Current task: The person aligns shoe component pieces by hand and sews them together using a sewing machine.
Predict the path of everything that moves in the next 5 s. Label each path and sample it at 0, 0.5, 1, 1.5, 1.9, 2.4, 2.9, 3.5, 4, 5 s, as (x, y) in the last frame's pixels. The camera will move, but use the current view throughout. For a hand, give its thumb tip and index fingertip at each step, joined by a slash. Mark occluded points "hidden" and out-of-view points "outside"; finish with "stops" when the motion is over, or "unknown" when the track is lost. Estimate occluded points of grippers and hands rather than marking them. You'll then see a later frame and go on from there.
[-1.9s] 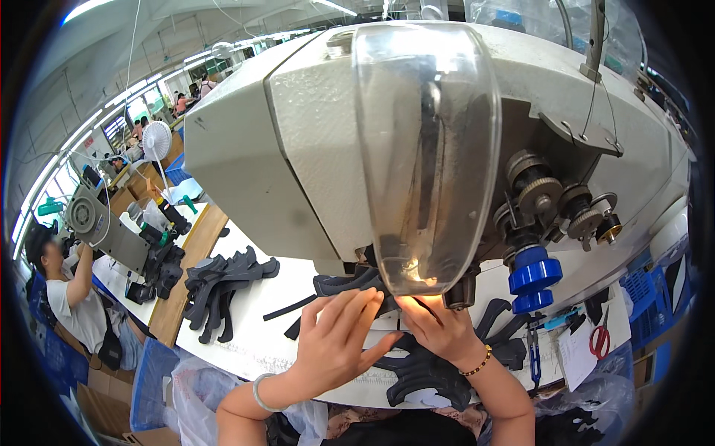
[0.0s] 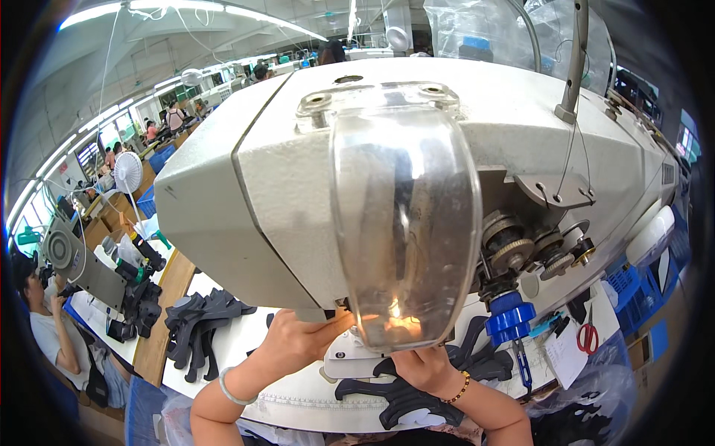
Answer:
black shoe panel with grey patch: hidden hidden hidden (277, 333) (257, 365) (205, 316) (226, 323) stops
black shoe panel with grey patch: (413, 398) (413, 398) (413, 398) (413, 398) (413, 398) (413, 398) (422, 389) (415, 376) (363, 338) (360, 349)
short black webbing strip: (285, 359) (285, 359) (285, 359) (285, 359) (285, 359) (285, 359) (288, 344) (282, 342) (287, 339) hidden
left hand: (338, 337)/(349, 318) (331, 317)/(330, 307) (328, 317)/(329, 311) (286, 354)/(296, 348) (281, 383)/(289, 377) (195, 334)/(197, 319) (292, 350)/(284, 344) (288, 346)/(285, 344) (296, 351)/(292, 351) (344, 357)/(364, 331)
right hand: (391, 347)/(386, 338) (387, 350)/(381, 335) (390, 344)/(386, 341) (349, 384)/(348, 372) (321, 383)/(313, 360) (406, 377)/(397, 357) (413, 424)/(407, 399) (433, 386)/(421, 381) (394, 348)/(375, 341) (386, 355)/(375, 350)

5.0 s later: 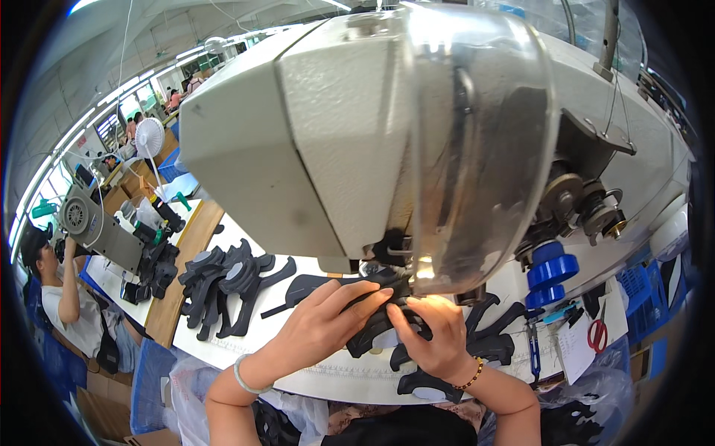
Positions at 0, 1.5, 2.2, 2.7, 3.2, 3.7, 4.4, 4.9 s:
black shoe panel with grey patch: (377, 314) (351, 325) hidden hidden (368, 305) (383, 375) (350, 292) (357, 282)
left hand: (360, 321)/(383, 294) (349, 310)/(376, 285) (345, 296)/(362, 286) (351, 288)/(354, 275) (354, 294)/(371, 277) (353, 412)/(358, 399) (327, 303)/(327, 317) (363, 321)/(368, 297)
right hand: (403, 322)/(392, 316) (401, 317)/(383, 301) (407, 318)/(400, 306) (405, 311)/(401, 309) (406, 311)/(390, 302) (376, 368)/(359, 356) (392, 314)/(376, 303) (405, 309)/(393, 301)

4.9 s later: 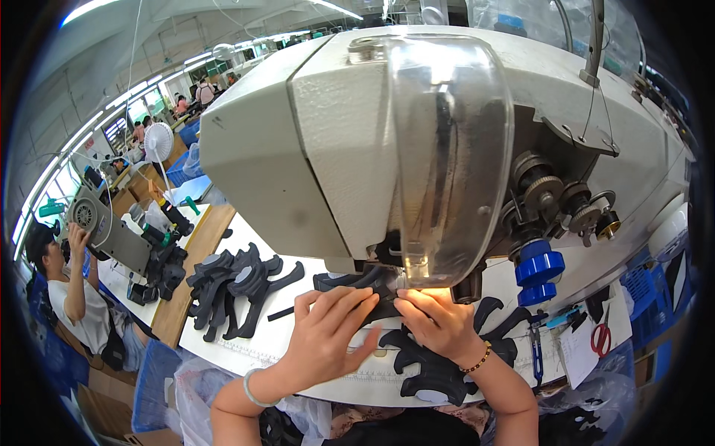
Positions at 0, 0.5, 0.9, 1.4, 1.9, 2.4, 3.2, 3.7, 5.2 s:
black shoe panel with grey patch: (363, 284) (374, 278) (372, 273) hidden hidden hidden hidden (235, 234) (229, 270)
black shoe panel with grey patch: (436, 377) (436, 377) (436, 377) (436, 377) (436, 377) (436, 377) (436, 377) (436, 377) (424, 362)
left hand: (368, 322)/(373, 299) (371, 315)/(382, 298) (371, 314)/(380, 296) (368, 297)/(378, 283) (357, 303)/(382, 285) (366, 292)/(379, 282) (352, 280)/(357, 272) (246, 257)/(252, 239) (400, 395)/(409, 380)
right hand: (410, 312)/(398, 304) (419, 305)/(409, 302) (419, 307)/(403, 302) (415, 309)/(408, 289) (421, 312)/(409, 296) (419, 316)/(410, 298) (409, 317)/(409, 309) (438, 355)/(454, 322) (453, 377)/(448, 364)

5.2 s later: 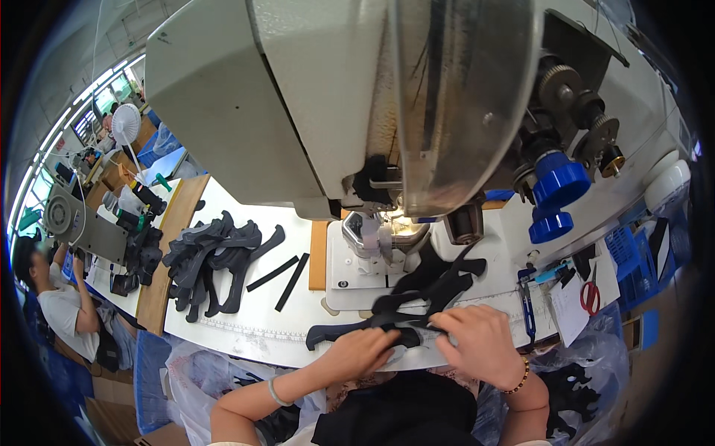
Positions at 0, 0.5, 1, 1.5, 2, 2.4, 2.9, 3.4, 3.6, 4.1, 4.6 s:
black shoe panel with grey patch: (411, 321) (409, 304) (354, 274) (360, 286) (354, 292) (348, 291) (332, 285) (335, 287) (332, 289) (343, 275) (353, 261)
black shoe panel with grey patch: (374, 332) (395, 330) stops
left hand: (390, 359)/(397, 342) (378, 380)/(390, 364) (353, 288)/(361, 254) (354, 276)/(362, 253) (349, 273)/(360, 252) (345, 267)/(362, 245) (346, 260)/(362, 235) (340, 256)/(357, 235) (331, 254)/(349, 234) (315, 251)/(324, 224) (328, 256)/(340, 237)
right hand: (444, 336)/(437, 322) (431, 330)/(414, 321) (380, 296)/(361, 290) (381, 283)/(370, 275) (399, 281)/(374, 278) (385, 281)/(375, 275) (364, 285)/(365, 278) (382, 276)/(375, 266) (379, 277)/(384, 260) (385, 271)/(386, 263) (390, 269)/(370, 252)

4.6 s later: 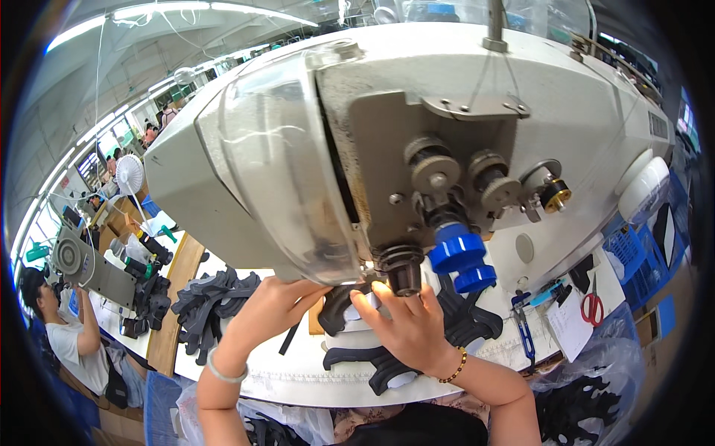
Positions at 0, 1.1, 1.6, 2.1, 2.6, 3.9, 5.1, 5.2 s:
black shoe panel with grey patch: (341, 307) (275, 337) (318, 303) (332, 291) (330, 283) hidden hidden hidden
left hand: (322, 302)/(331, 285) (226, 299)/(265, 335) (329, 290)/(317, 290) (341, 311)/(340, 288) (333, 320)/(349, 298) (331, 300)/(351, 280) (326, 288)/(331, 280) (325, 286)/(335, 278)
right hand: (379, 312)/(358, 298) (339, 350)/(324, 330) (373, 306)/(350, 294) (380, 303)/(365, 295) (388, 306)/(374, 302) (389, 313)/(377, 300) (374, 313)/(378, 308) (374, 312)/(378, 306)

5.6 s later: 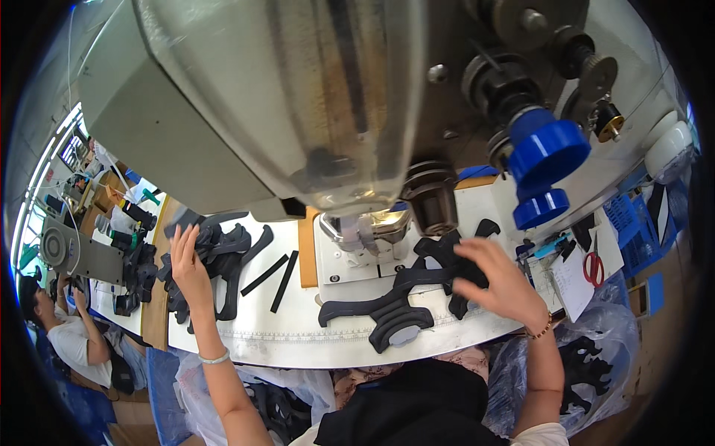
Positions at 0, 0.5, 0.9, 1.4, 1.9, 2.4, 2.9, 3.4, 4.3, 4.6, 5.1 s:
black shoe panel with grey patch: (201, 229) (182, 245) stops
black shoe panel with grey patch: (456, 262) (461, 260) (385, 271) (351, 278) (346, 287) (336, 294) (325, 289) (321, 289) (320, 287) (324, 286) (336, 282)
short black webbing strip: (285, 281) (291, 266) (238, 226) hidden hidden hidden hidden hidden hidden hidden hidden
left hand: (195, 251)/(199, 229) (290, 278)/(285, 273) (237, 246)/(239, 238) (337, 272)/(343, 244) (335, 280)/(348, 243) (327, 267)/(344, 243) (334, 258)/(333, 234) (324, 255)/(336, 241) (334, 251)/(338, 231) (333, 250)/(330, 221) (318, 238)/(318, 207)
right hand: (461, 285)/(466, 247) (495, 301)/(489, 273) (407, 284)/(387, 270) (387, 271)/(369, 257) (378, 279)/(364, 270) (378, 272)/(359, 266) (365, 274)/(356, 262) (365, 277)/(360, 269) (379, 273)/(366, 263) (380, 271)/(367, 252) (376, 271)/(366, 257)

